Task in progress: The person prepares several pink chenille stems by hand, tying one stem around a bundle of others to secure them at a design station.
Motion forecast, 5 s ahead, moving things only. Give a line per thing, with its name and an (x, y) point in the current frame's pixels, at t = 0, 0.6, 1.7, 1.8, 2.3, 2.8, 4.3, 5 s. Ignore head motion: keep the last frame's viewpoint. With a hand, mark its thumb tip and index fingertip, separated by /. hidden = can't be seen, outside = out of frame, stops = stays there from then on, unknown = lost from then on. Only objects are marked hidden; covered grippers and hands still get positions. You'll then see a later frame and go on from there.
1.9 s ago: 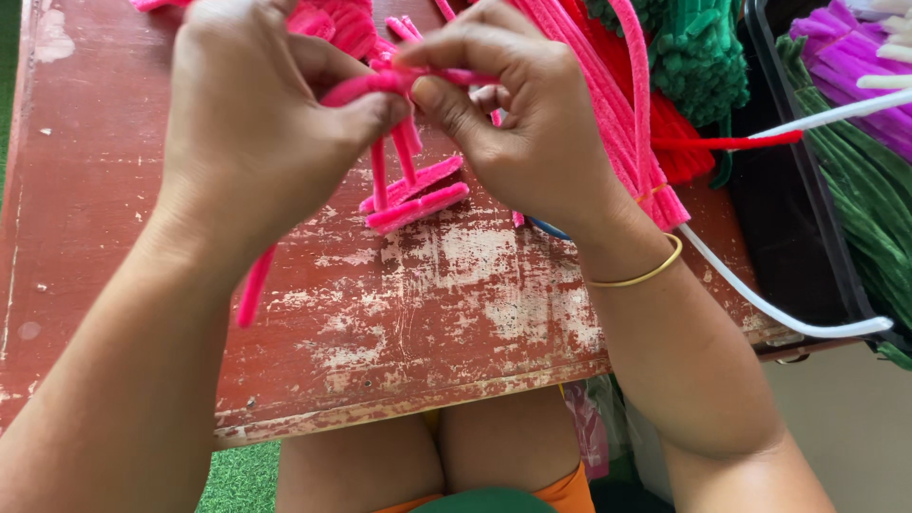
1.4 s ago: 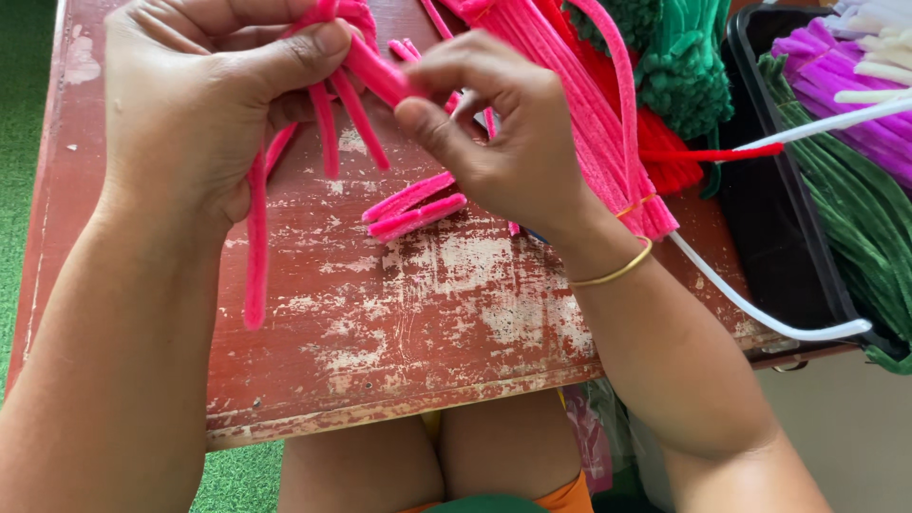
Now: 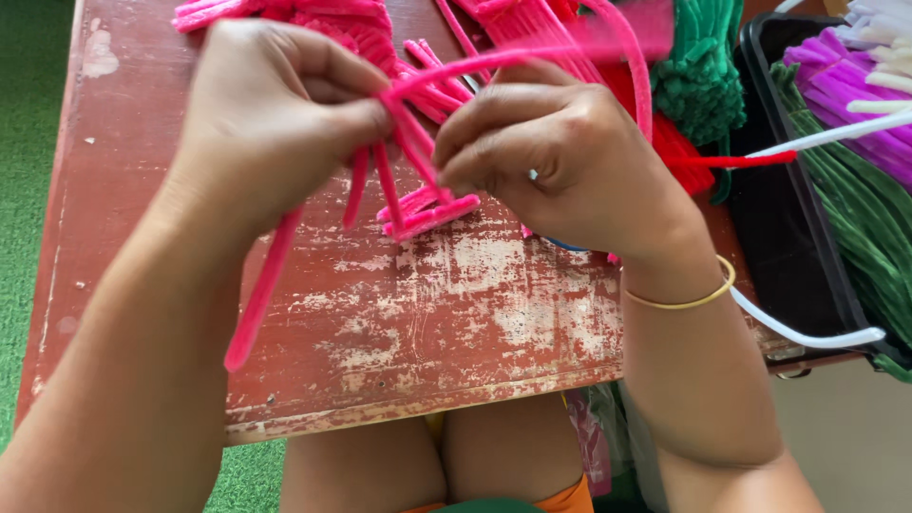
pink chenille stem bundle with knotted strands: (390, 121) (344, 70) (379, 85) (367, 82) (400, 122) (386, 105) (421, 105) (343, 60)
left hand: (387, 122)/(405, 98) (360, 33)/(330, 20) (397, 62)/(379, 37) (390, 50)/(379, 31) (407, 93)/(414, 97) (402, 85)/(399, 79) (417, 114)/(413, 69) (291, 13)/(211, 49)
right hand: (447, 155)/(446, 194) (420, 124)/(418, 107) (438, 77)/(436, 60) (471, 50)/(490, 21) (413, 144)/(402, 136) (422, 157)/(410, 137) (433, 98)/(427, 73) (443, 96)/(445, 111)

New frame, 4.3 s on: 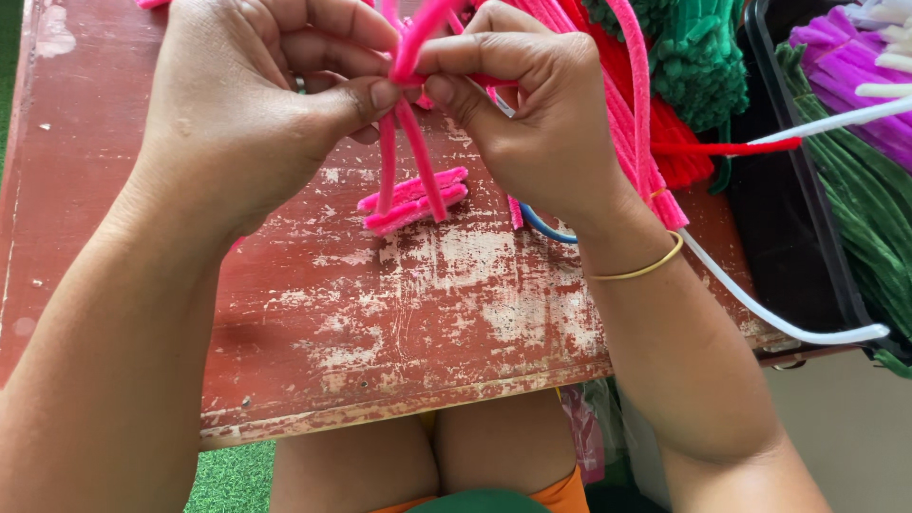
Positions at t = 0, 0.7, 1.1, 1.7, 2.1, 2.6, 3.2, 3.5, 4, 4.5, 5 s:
pink chenille stem bundle with knotted strands: (403, 88) (316, 38) (372, 72) (411, 128) (420, 127) (412, 112) (402, 94) (404, 89) (414, 103) (407, 111) (396, 71)
left hand: (399, 98)/(394, 49) outside/(171, 25) (342, 58)/(366, 57) (363, 102)/(395, 26) (388, 124)/(423, 33) (407, 123)/(387, 56) (385, 112)/(398, 93) (380, 108)/(375, 73) (401, 105)/(409, 91) (398, 120)/(436, 40) (407, 80)/(402, 44)
right hand: (416, 81)/(409, 54) (424, 78)/(427, 94) (410, 138)/(423, 138) (473, 93)/(447, 134) (431, 87)/(428, 115) (419, 79)/(432, 94) (410, 82)/(411, 77) (417, 85)/(422, 87) (414, 97)/(431, 109) (410, 103)/(421, 112) (424, 81)/(414, 44)

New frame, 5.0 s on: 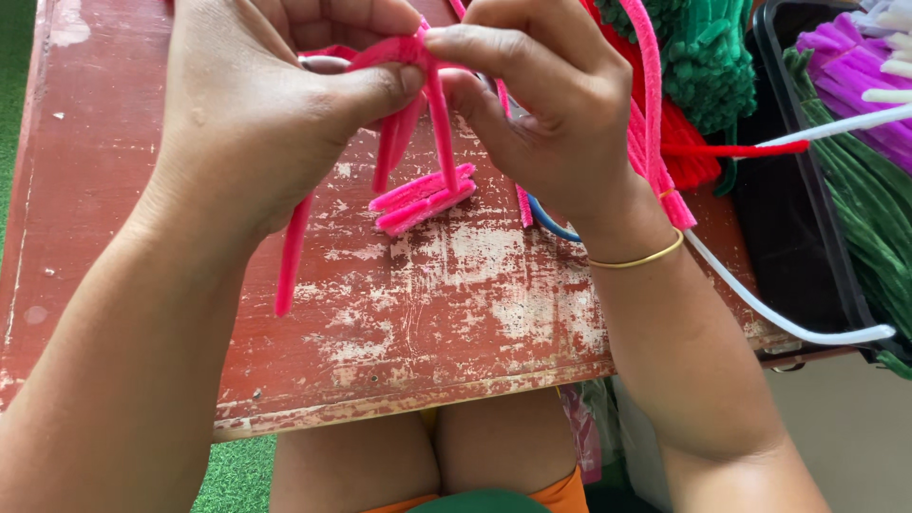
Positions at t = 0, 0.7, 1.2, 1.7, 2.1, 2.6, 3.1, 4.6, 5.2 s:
pink chenille stem bundle with knotted strands: (413, 64) (431, 65) (420, 58) (422, 76) (433, 118) (413, 53) (420, 92) (394, 21) outside
short pink chenille stem piece: (420, 187) (420, 187) (420, 187) (420, 187) (420, 187) (420, 187) (420, 187) (439, 73) (463, 48)
left hand: (422, 74)/(419, 37) (411, 77)/(408, 48) (421, 58)/(398, 47) (405, 86)/(383, 24) (432, 110)/(438, 152) (453, 72)/(436, 86) (441, 128)/(445, 146) (423, 35)/(401, 91) outside/(380, 56)
right hand: (442, 74)/(431, 37) (446, 48)/(463, 68) (453, 39)/(440, 11) (444, 61)/(451, 71) (439, 72)/(438, 92) (423, 84)/(428, 46) (428, 80)/(433, 86) (432, 105)/(438, 72) (433, 62)/(449, 48)

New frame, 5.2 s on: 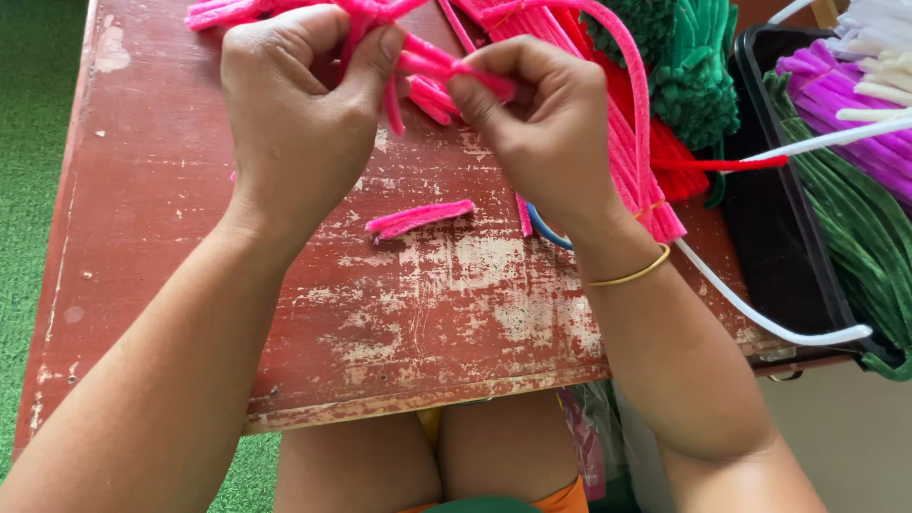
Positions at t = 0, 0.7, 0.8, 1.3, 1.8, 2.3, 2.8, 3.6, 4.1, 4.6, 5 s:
pink chenille stem bundle with knotted strands: (382, 26) (385, 26) (389, 26) (429, 57) (429, 68) (425, 82) (425, 90) (425, 67) (437, 75) (440, 72) (435, 63)
short pink chenille stem piece: (467, 74) (482, 71) (492, 67) hidden hidden hidden hidden hidden hidden hidden hidden
left hand: (398, 29)/(392, 81) (419, 33)/(426, 53) (424, 35)/(432, 66) (458, 69)/(458, 85) (455, 81)/(416, 131) (439, 84)/(417, 118) (445, 97)/(367, 149) (449, 75)/(393, 135) (455, 83)/(366, 131) (448, 74)/(383, 125) (455, 67)/(381, 122)
right hand: (440, 86)/(454, 74) (539, 22)/(548, 25) (562, 19)/(570, 39) (449, 76)/(458, 39) (460, 62)/(455, 49) (452, 87)/(441, 73) (445, 93)/(440, 83) (443, 98)/(450, 58) (470, 62)/(466, 81) (462, 76)/(479, 112) (471, 72)/(466, 51)

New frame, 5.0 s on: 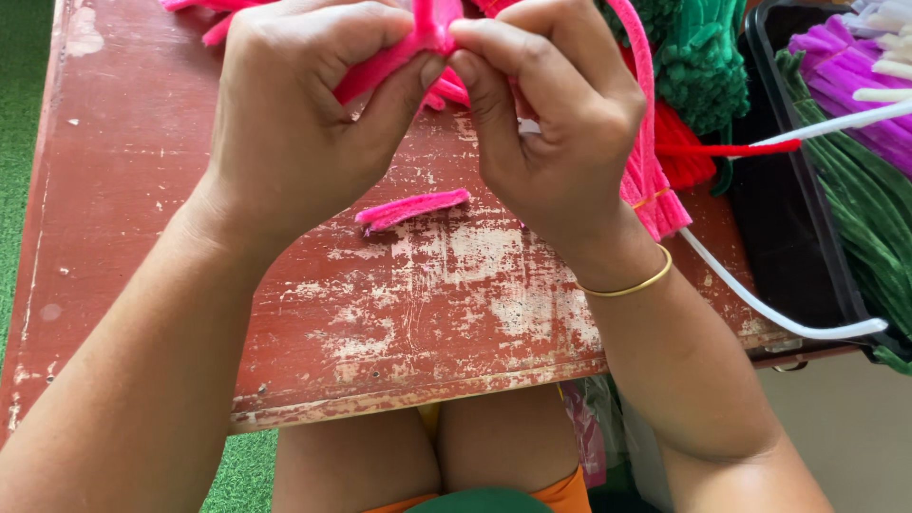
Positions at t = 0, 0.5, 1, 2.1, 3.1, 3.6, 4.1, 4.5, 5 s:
pink chenille stem bundle with knotted strands: (425, 38) (418, 86) (283, 43) (382, 45) (404, 49) (411, 46) (405, 44) (411, 52) (425, 70)
short pink chenille stem piece: (413, 208) (413, 208) (413, 208) (464, 55) hidden hidden hidden hidden hidden
left hand: (447, 43)/(369, 103) (460, 123)/(394, 137) (301, 21)/(297, 34) (416, 67)/(406, 93) (454, 80)/(406, 106) (470, 73)/(406, 103) (462, 55)/(409, 99) (467, 80)/(416, 108) (463, 75)/(436, 106)
right hand: (462, 47)/(458, 24) (449, 75)/(457, 90) (437, 162)/(439, 146) (471, 32)/outside (455, 38)/(441, 9) (443, 54)/(445, 30) (443, 51)/(449, 35) (437, 59)/(445, 54) (457, 76)/(452, 91)

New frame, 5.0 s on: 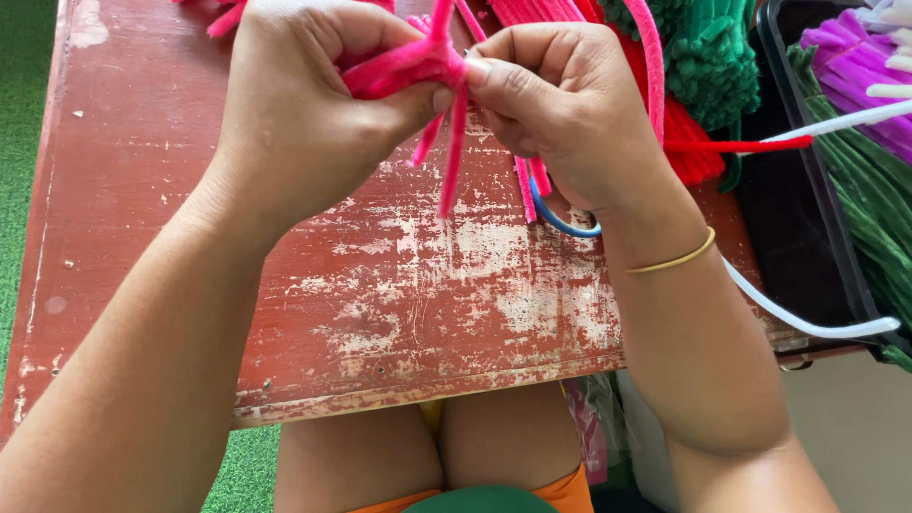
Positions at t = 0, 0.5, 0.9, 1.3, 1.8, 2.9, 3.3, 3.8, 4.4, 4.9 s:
pink chenille stem bundle with knotted strands: (430, 64) (411, 40) (412, 38) (411, 58) (425, 61) (441, 83) (434, 86) (429, 98) (434, 50) (427, 39)
left hand: (468, 70)/(441, 101) (450, 77)/(440, 58) (442, 76)/(434, 71) (447, 61)/(436, 44) (452, 35)/(434, 15) (458, 31)/(445, 15) (441, 3)/(442, 42) (467, 47)/(447, 42) (475, 71)/(458, 32) (465, 45)/(454, 23)
right hand: (463, 70)/(457, 85) (453, 64)/(454, 37) (460, 60)/(453, 32) (439, 68)/(445, 41) (491, 47)/(471, 20) (474, 33)/(479, 34) (464, 41)/(470, 55) (453, 46)/(459, 62) (471, 32)/(463, 9) (456, 44)/(461, 23)

